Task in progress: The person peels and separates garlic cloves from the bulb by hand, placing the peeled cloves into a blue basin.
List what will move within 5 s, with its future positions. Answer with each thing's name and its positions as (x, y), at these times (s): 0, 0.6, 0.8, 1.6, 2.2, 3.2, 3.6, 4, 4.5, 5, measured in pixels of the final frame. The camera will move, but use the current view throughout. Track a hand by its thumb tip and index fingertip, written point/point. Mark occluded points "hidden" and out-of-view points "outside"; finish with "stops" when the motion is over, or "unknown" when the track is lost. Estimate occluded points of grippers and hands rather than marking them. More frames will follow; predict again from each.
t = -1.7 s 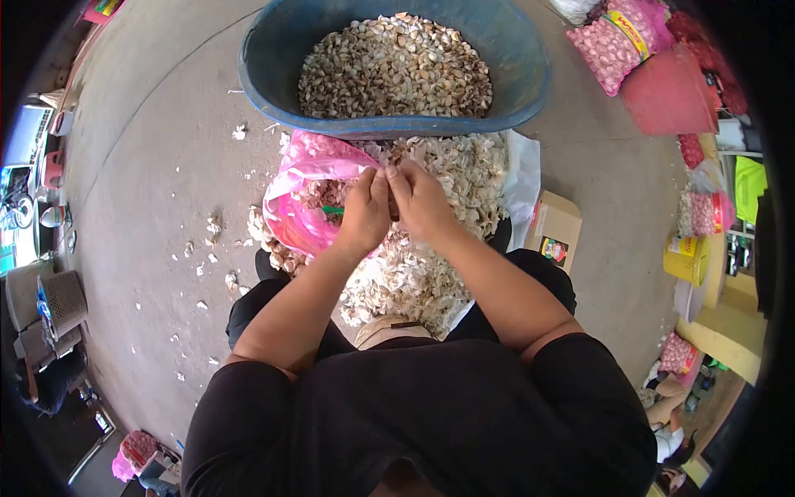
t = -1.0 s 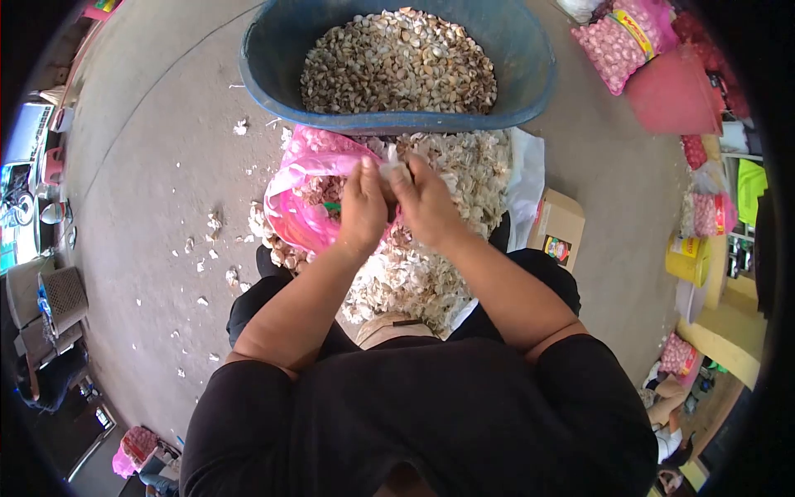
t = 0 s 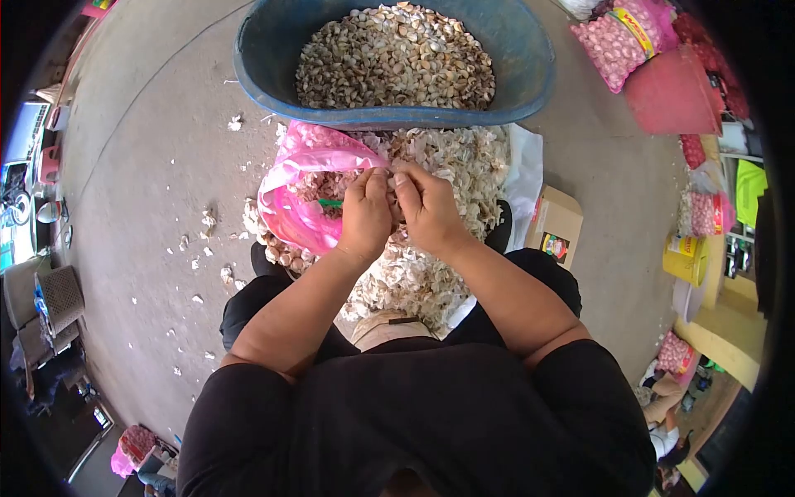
white garlic bulb: (391, 194) (393, 180) (394, 171) (368, 171) (357, 155) (363, 160) (362, 180) (375, 180) (373, 191) (367, 167)
left hand: (378, 169)/(397, 177) (406, 176)/(405, 175) (398, 164)/(399, 160) (372, 153)/(384, 151) (375, 147)/(372, 147) (379, 166)/(376, 150) (383, 194)/(376, 168) (400, 195)/(382, 177) (399, 207)/(389, 187) (381, 178)/(381, 148)
right hand: (397, 178)/(393, 179) (406, 162)/(415, 173) (420, 146)/(434, 147) (404, 158)/(398, 159) (409, 153)/(409, 155) (382, 169)/(388, 156) (379, 168)/(390, 175) (396, 156)/(393, 183) (387, 171)/(396, 191) (397, 155)/(392, 163)

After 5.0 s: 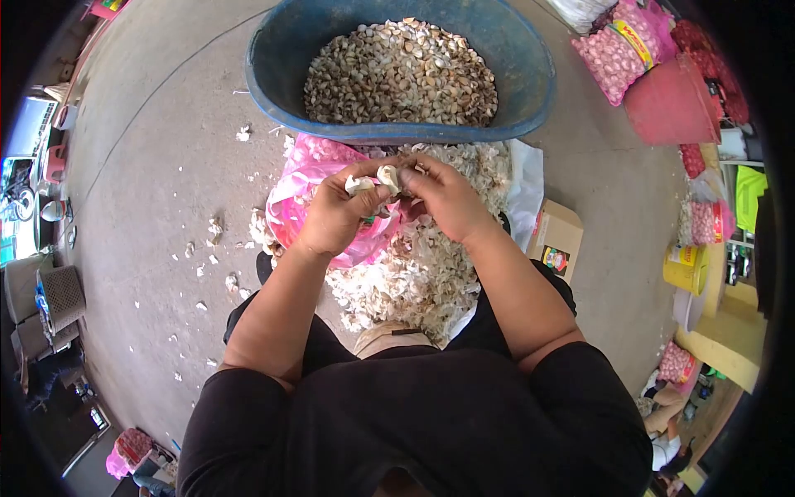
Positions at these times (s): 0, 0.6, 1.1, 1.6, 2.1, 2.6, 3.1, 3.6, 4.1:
white garlic bulb: (376, 181) (369, 188) (367, 189) (369, 196) (364, 194) (363, 199) (341, 82) (428, 173) (423, 132)
left hand: (390, 193)/(390, 164) (395, 192)/(393, 180) (394, 198)/(393, 184) (393, 204)/(394, 185) (394, 199)/(388, 185) (391, 196)/(387, 188) (366, 74)/(364, 68) (433, 178)/(453, 159) (441, 144)/(438, 136)
right hand: (405, 171)/(399, 179) (397, 181)/(407, 181) (394, 185)/(396, 192) (393, 194)/(393, 201) (415, 162)/(410, 180) (410, 170)/(403, 190) (457, 136)/(434, 162) (473, 131)/(448, 175) (473, 136)/(454, 153)

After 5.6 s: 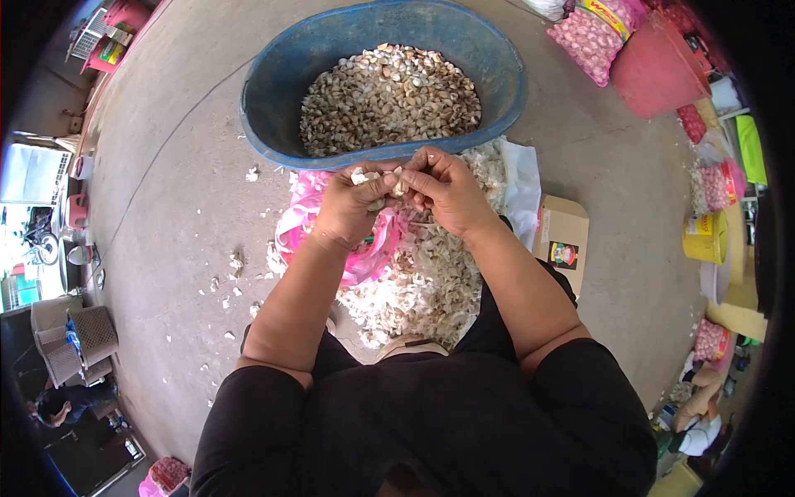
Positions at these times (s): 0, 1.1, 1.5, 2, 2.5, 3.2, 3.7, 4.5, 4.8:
white garlic bulb: (373, 180) (405, 326) (350, 331) (342, 377) (384, 378) (390, 407) (400, 399) (393, 398) (392, 407)
left hand: (391, 175)/(394, 167) (407, 340)/(409, 321) (362, 344)/(364, 320) (349, 384)/(350, 362) (375, 414)/(377, 388) (394, 415)/(398, 400) (406, 414)/(402, 387) (390, 402)/(390, 388) (393, 414)/(395, 405)
right hand: (407, 176)/(412, 178) (409, 290)/(398, 303) (420, 187)/(398, 193) (339, 410)/(360, 382) (401, 345)/(406, 343) (395, 407)/(398, 396) (403, 402)/(405, 384) (400, 402)/(402, 391) (403, 401)/(408, 393)

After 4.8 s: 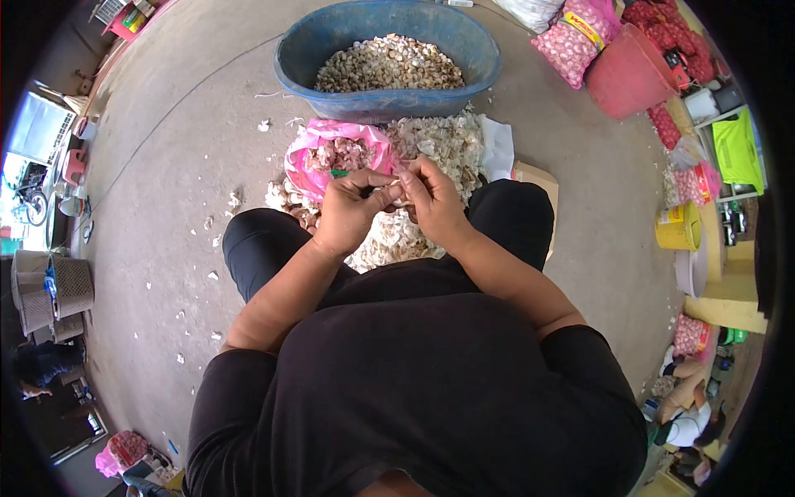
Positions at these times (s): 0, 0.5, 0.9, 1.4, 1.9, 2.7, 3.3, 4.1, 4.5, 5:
left hand: (396, 188)/(397, 184) (406, 193)/(404, 184) (398, 193)/(395, 184) (376, 172)/(375, 171) (400, 194)/(390, 183) (380, 160)/(394, 158) (382, 168)/(380, 160) (333, 163)/(331, 162) (304, 111)/(301, 110) (328, 157)/(326, 152)
right hand: (406, 171)/(408, 179) (398, 177)/(409, 182) (402, 171)/(408, 172) (406, 170)/(394, 187) (403, 175)/(405, 175) (379, 155)/(396, 158) (400, 159)/(395, 160) (352, 80)/(351, 88) (350, 161)/(352, 157) (355, 168)/(355, 165)

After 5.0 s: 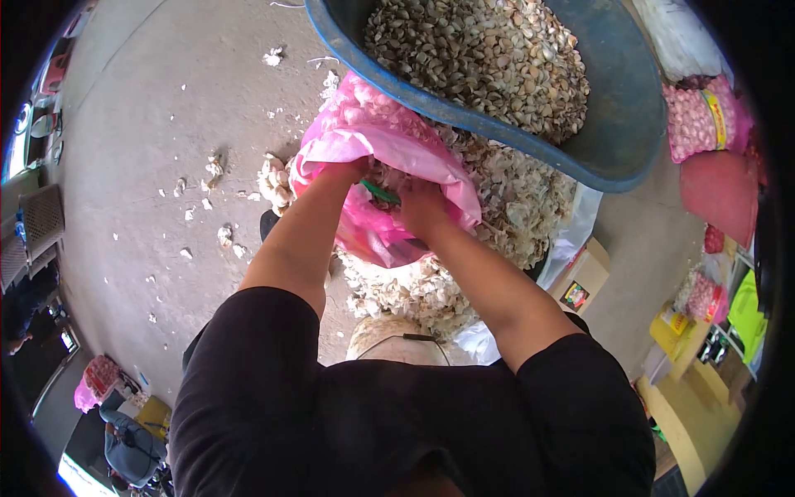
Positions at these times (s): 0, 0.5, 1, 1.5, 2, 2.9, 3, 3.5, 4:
green utility knife: (380, 193) (390, 197) (480, 296) (544, 287) (533, 338) (511, 281) (510, 284) (456, 285) hidden
large papery garlic bulb: hidden hidden hidden (398, 181) (450, 288) (444, 224) (454, 229) (405, 210) (460, 253)
left hand: (367, 157)/(365, 143) (359, 162)/(359, 143) (373, 166)/(372, 154) (408, 175)/(408, 175) (439, 239)/(474, 252) (406, 186)/(442, 190) (419, 196)/(451, 195) (351, 173)/(408, 176) (454, 219)/(467, 230)
right hand: (406, 200)/(405, 188) (402, 211)/(401, 194) (494, 299)/(478, 277) (551, 280)/(541, 261) (535, 348)/(545, 324) (513, 299)/(514, 266) (505, 303)/(504, 267) (466, 298)/(459, 274) (456, 274)/(482, 252)

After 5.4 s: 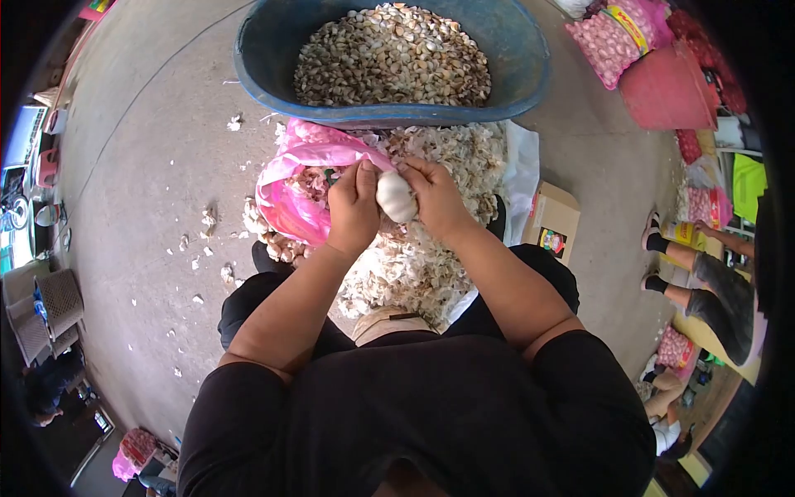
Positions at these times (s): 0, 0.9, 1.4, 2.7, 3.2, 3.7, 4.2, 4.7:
large papery garlic bulb: (395, 196) (387, 178) (391, 188) (387, 177) (376, 178) (391, 185) (382, 183) (392, 187)
left hand: (369, 166)/(382, 177) (369, 161)/(382, 173) (373, 164)/(386, 172) (355, 149)/(378, 158) (361, 148)/(390, 168) (377, 155)/(391, 167) (357, 147)/(386, 168) (367, 161)/(389, 173)
right hand: (398, 172)/(396, 178) (428, 155)/(439, 157) (402, 173)/(406, 181) (408, 161)/(404, 169) (421, 150)/(409, 157) (389, 179)/(394, 167) (420, 151)/(421, 161) (409, 160)/(404, 166)

